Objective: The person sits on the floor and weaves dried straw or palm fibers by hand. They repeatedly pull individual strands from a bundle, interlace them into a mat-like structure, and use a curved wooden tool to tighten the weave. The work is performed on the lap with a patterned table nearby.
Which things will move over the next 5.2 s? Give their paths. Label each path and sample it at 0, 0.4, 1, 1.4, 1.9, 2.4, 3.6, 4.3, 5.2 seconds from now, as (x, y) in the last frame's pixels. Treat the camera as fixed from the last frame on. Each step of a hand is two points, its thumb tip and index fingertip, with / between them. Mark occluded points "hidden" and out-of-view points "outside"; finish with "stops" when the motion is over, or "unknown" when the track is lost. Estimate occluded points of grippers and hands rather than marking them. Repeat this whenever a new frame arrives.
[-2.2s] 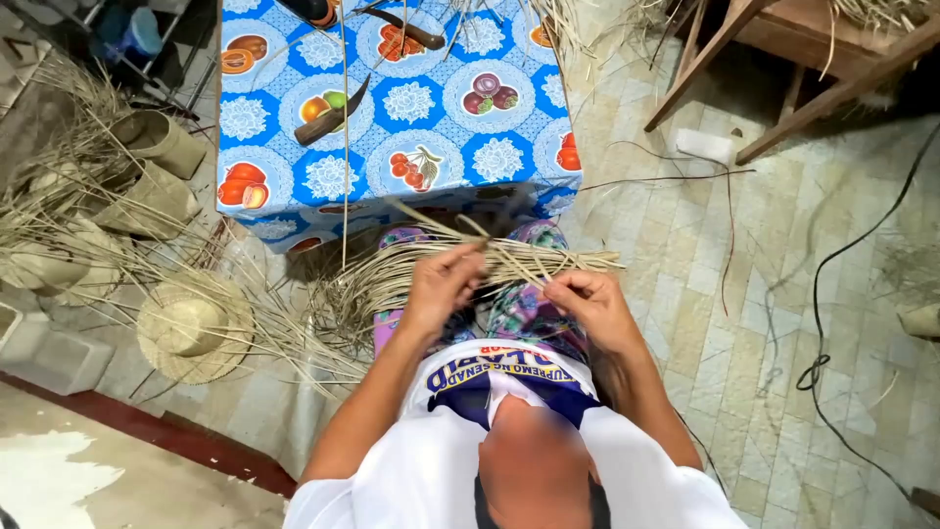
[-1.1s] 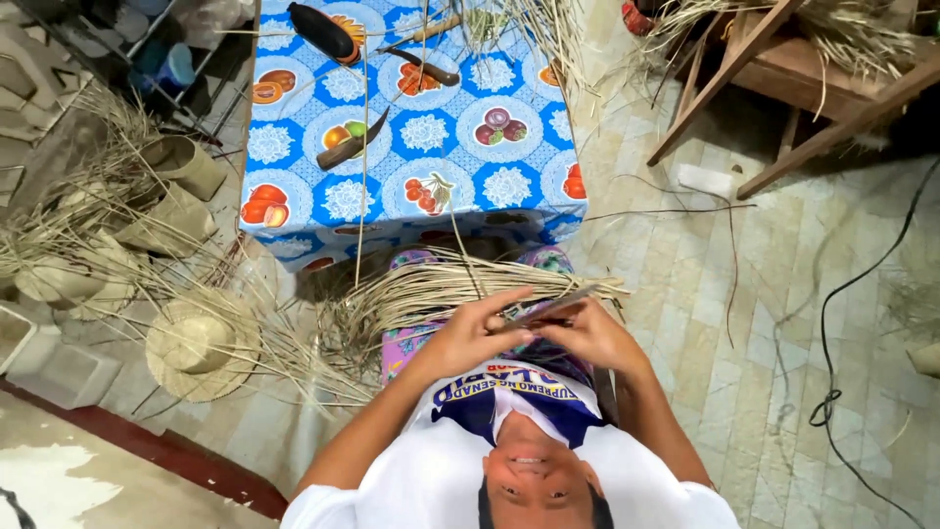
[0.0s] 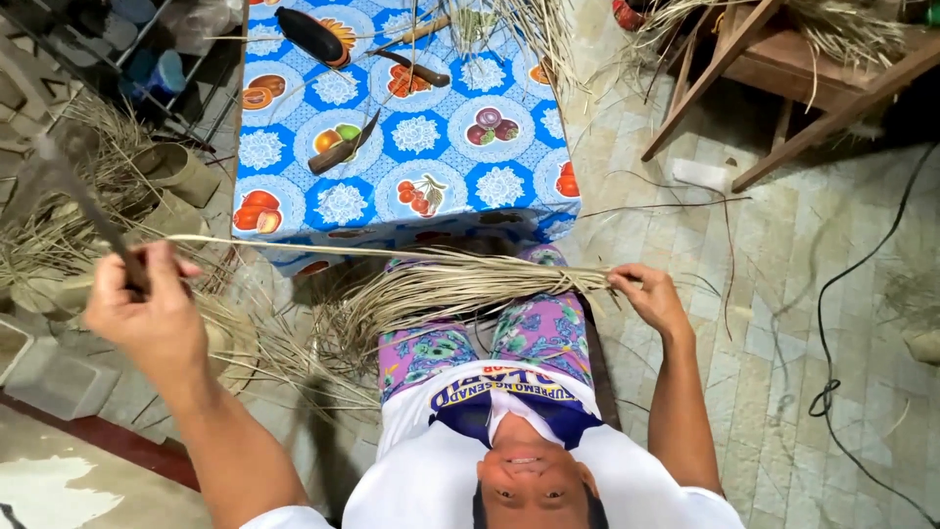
dark straight-bladed knife: (91, 209) (325, 211) (500, 251) (489, 262) (473, 294) (407, 275) (531, 319) (519, 322) (516, 323)
single long straw strip: (374, 253) (618, 244) (600, 188) (572, 210) (631, 238) (564, 191) (572, 294) stops
left hand: (156, 240)/(165, 257) (349, 259)/(319, 221) (517, 282)/(517, 298) (488, 292)/(487, 276) (460, 331)/(458, 321) (413, 297)/(419, 285) (516, 342)/(516, 338) (498, 342)/(500, 337) (502, 348)/(503, 344)
right hand: (610, 276)/(609, 276) (611, 244)/(601, 250) (684, 99)/(662, 97) (656, 122)/(632, 118) (789, 150)/(776, 154) (735, 279)/(673, 269) (581, 262)/(565, 274) (561, 283)/(552, 287) (564, 278)/(558, 283)

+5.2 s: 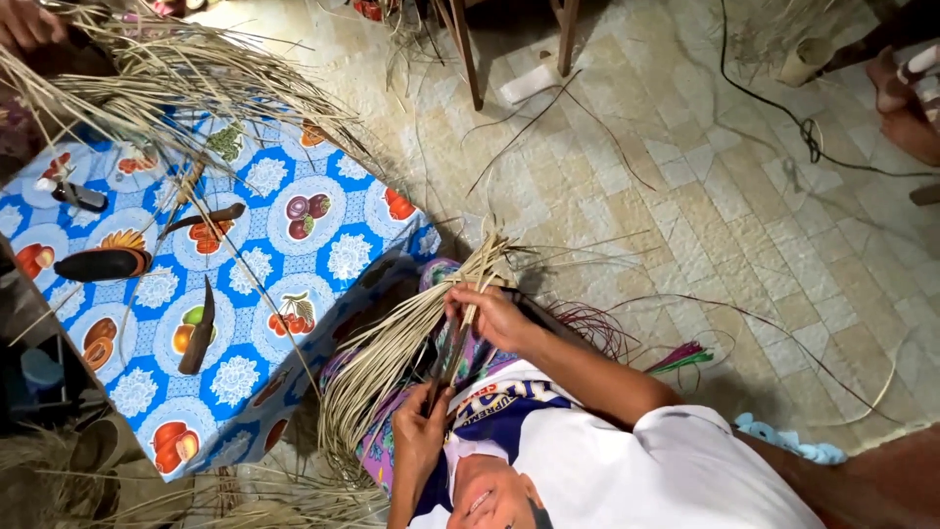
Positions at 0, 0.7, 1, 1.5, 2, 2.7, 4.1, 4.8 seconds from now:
dark straight-bladed knife: (445, 360) (447, 360) (448, 358) (446, 356) (432, 364) (437, 359) hidden (356, 500)
single long straw strip: (473, 304) (477, 302) (477, 302) (472, 302) (444, 307) (445, 303) hidden hidden
left hand: (448, 391)/(450, 384) (448, 392)/(452, 389) (446, 392)/(450, 389) (443, 393)/(448, 388) (434, 394)/(438, 384) (438, 389)/(444, 383) (353, 495)/(347, 505) (380, 491)/(394, 498)
right hand: (451, 294)/(448, 302) (465, 282)/(456, 293) (465, 284)/(455, 294) (463, 286)/(451, 293) (434, 361)/(427, 363) (433, 342)/(428, 348) (410, 327)/(412, 303) (414, 319)/(413, 305)

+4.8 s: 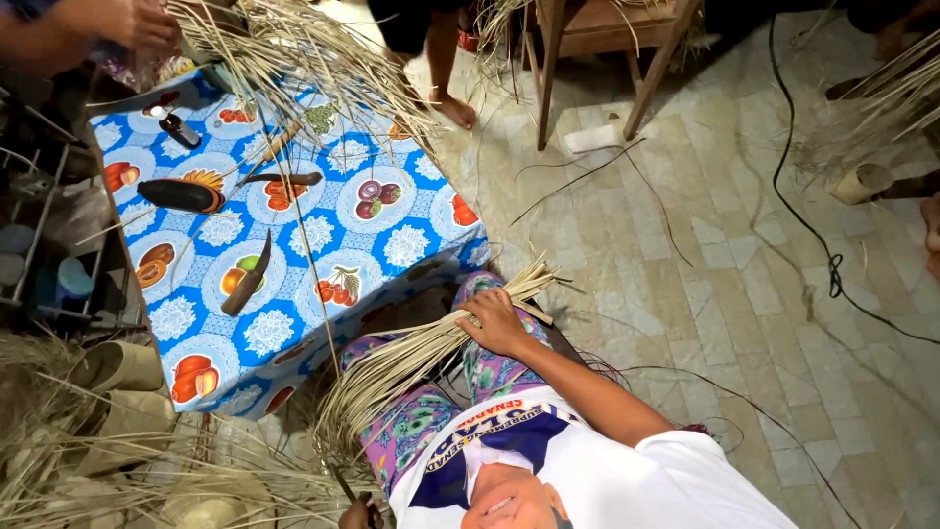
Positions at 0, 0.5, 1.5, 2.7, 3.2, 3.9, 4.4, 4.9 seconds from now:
dark straight-bladed knife: (342, 485) (338, 466) (289, 396) (376, 339) (375, 342) (376, 348) (395, 357) (424, 385)
tied bundle of dried straw strips: (419, 350) (419, 350) (419, 350) (419, 350) (419, 350) (419, 350) (454, 361) (476, 343)
left hand: (367, 483)/(379, 494) (357, 464)/(367, 472) (298, 392)/(289, 385) (377, 366)/(370, 351) (378, 367)/(370, 358) (373, 364)/(372, 360) (386, 381)/(386, 366) (418, 403)/(422, 380)
right hand: (455, 320)/(456, 307) (456, 318)/(456, 305) (451, 316)/(452, 303) (457, 308)/(456, 296) (458, 309)/(457, 298) (459, 310)/(459, 298) (479, 337)/(486, 338) (517, 289)/(529, 301)

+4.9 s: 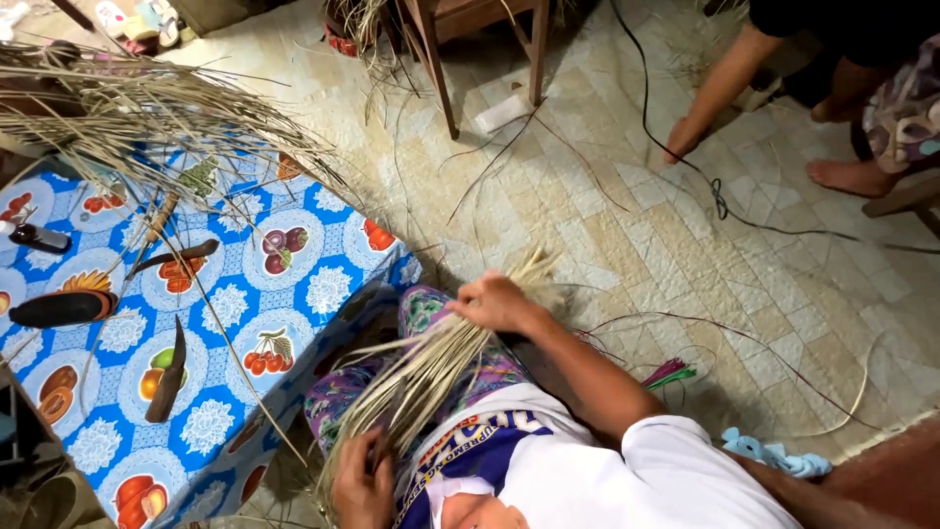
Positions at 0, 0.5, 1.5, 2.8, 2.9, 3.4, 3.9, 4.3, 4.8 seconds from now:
dark straight-bladed knife: (383, 433) (395, 396) (398, 388) (394, 381) (387, 384) (374, 395) (362, 394) (358, 398) (358, 388)
left hand: (382, 454)/(380, 429) (396, 419)/(390, 408) (397, 415)/(394, 409) (385, 427)/(379, 401) (380, 429)/(375, 400) (365, 421)/(365, 406) (363, 423)/(362, 425) (364, 426)/(362, 428) (365, 420)/(357, 417)
right hand: (449, 306)/(465, 312) (422, 380)/(408, 341) (421, 373)/(408, 339) (464, 293)/(462, 277) (469, 289)/(466, 275) (471, 303)/(464, 290) (440, 347)/(439, 344) (423, 381)/(418, 376) (424, 383)/(406, 367)

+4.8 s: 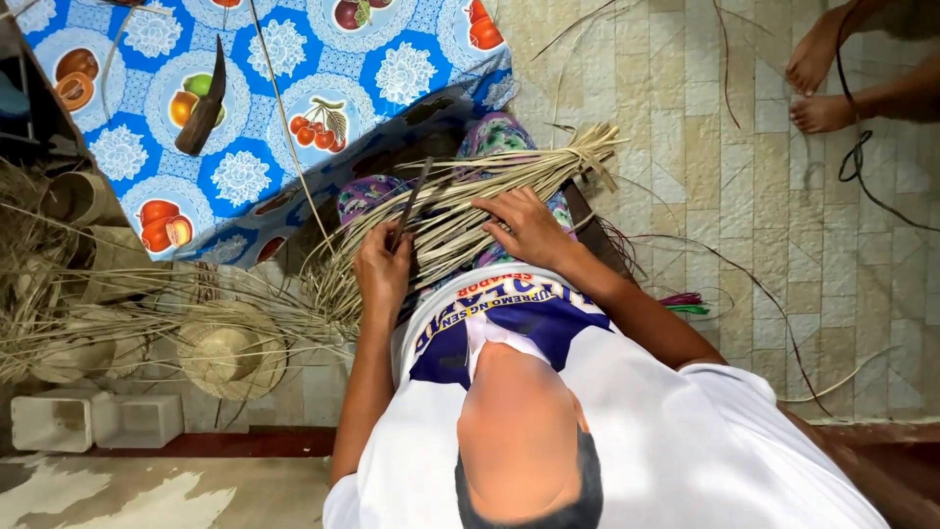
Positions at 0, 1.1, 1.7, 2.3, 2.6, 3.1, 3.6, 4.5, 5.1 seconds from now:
dark straight-bladed knife: (410, 203) (428, 211) (368, 198) (223, 242) (228, 245) (257, 261) (448, 259) (124, 379) (424, 232)
single long straw strip: hidden hidden (433, 228) (368, 235) (370, 235) (414, 251) (467, 279) (382, 156) (450, 251)
left hand: (407, 238)/(400, 232) (421, 245)/(422, 245) (398, 239)/(395, 243) (291, 259)/(286, 264) (293, 259)/(288, 266) (308, 273)/(283, 253) (410, 303)/(407, 270) (165, 368)/(95, 376) (448, 270)/(444, 279)
right hand: (484, 226)/(471, 201) (484, 233)/(477, 214) (494, 206)/(489, 201) (518, 194)/(515, 189) (530, 201)/(527, 200) (516, 221)/(517, 226) (498, 283)/(504, 295) (703, 86)/(700, 110) (462, 241)/(464, 253)

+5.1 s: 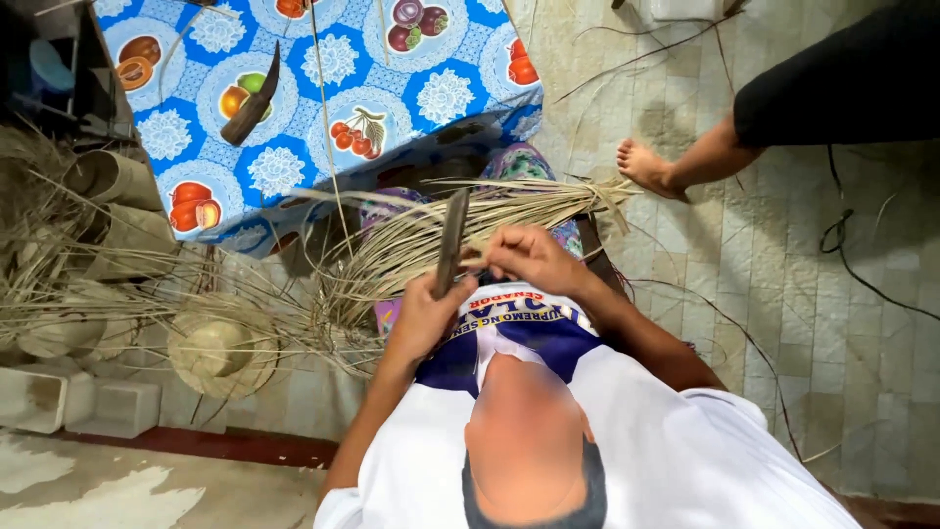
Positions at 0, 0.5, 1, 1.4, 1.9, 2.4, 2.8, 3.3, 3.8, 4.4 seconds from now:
dark straight-bladed knife: (451, 241) (377, 217) (305, 194) (362, 246) (480, 242) (493, 232) (483, 217) (302, 222) (314, 235) (329, 253)
single long straw strip: (473, 262) (292, 279) (440, 224) (456, 253) (437, 248) (452, 238) (450, 226) (474, 251) (475, 246) (443, 241)
left hand: (469, 279)/(464, 288) outside/(50, 163) (340, 228)/(345, 233) (390, 274)/(384, 260) (454, 276)/(484, 272) (469, 278)/(474, 254) (467, 257)/(465, 236) (276, 241)/(276, 236) (401, 302)/(418, 269) (321, 226)/(329, 231)
right hand: (486, 254)/(485, 266) (535, 230)/(533, 236) (528, 215)/(526, 229) (527, 222)/(524, 234) (479, 261)/(479, 263) (485, 255)/(487, 263) (484, 242)/(488, 254) (551, 248)/(552, 252) (518, 233)/(515, 253) (518, 242)/(516, 267)

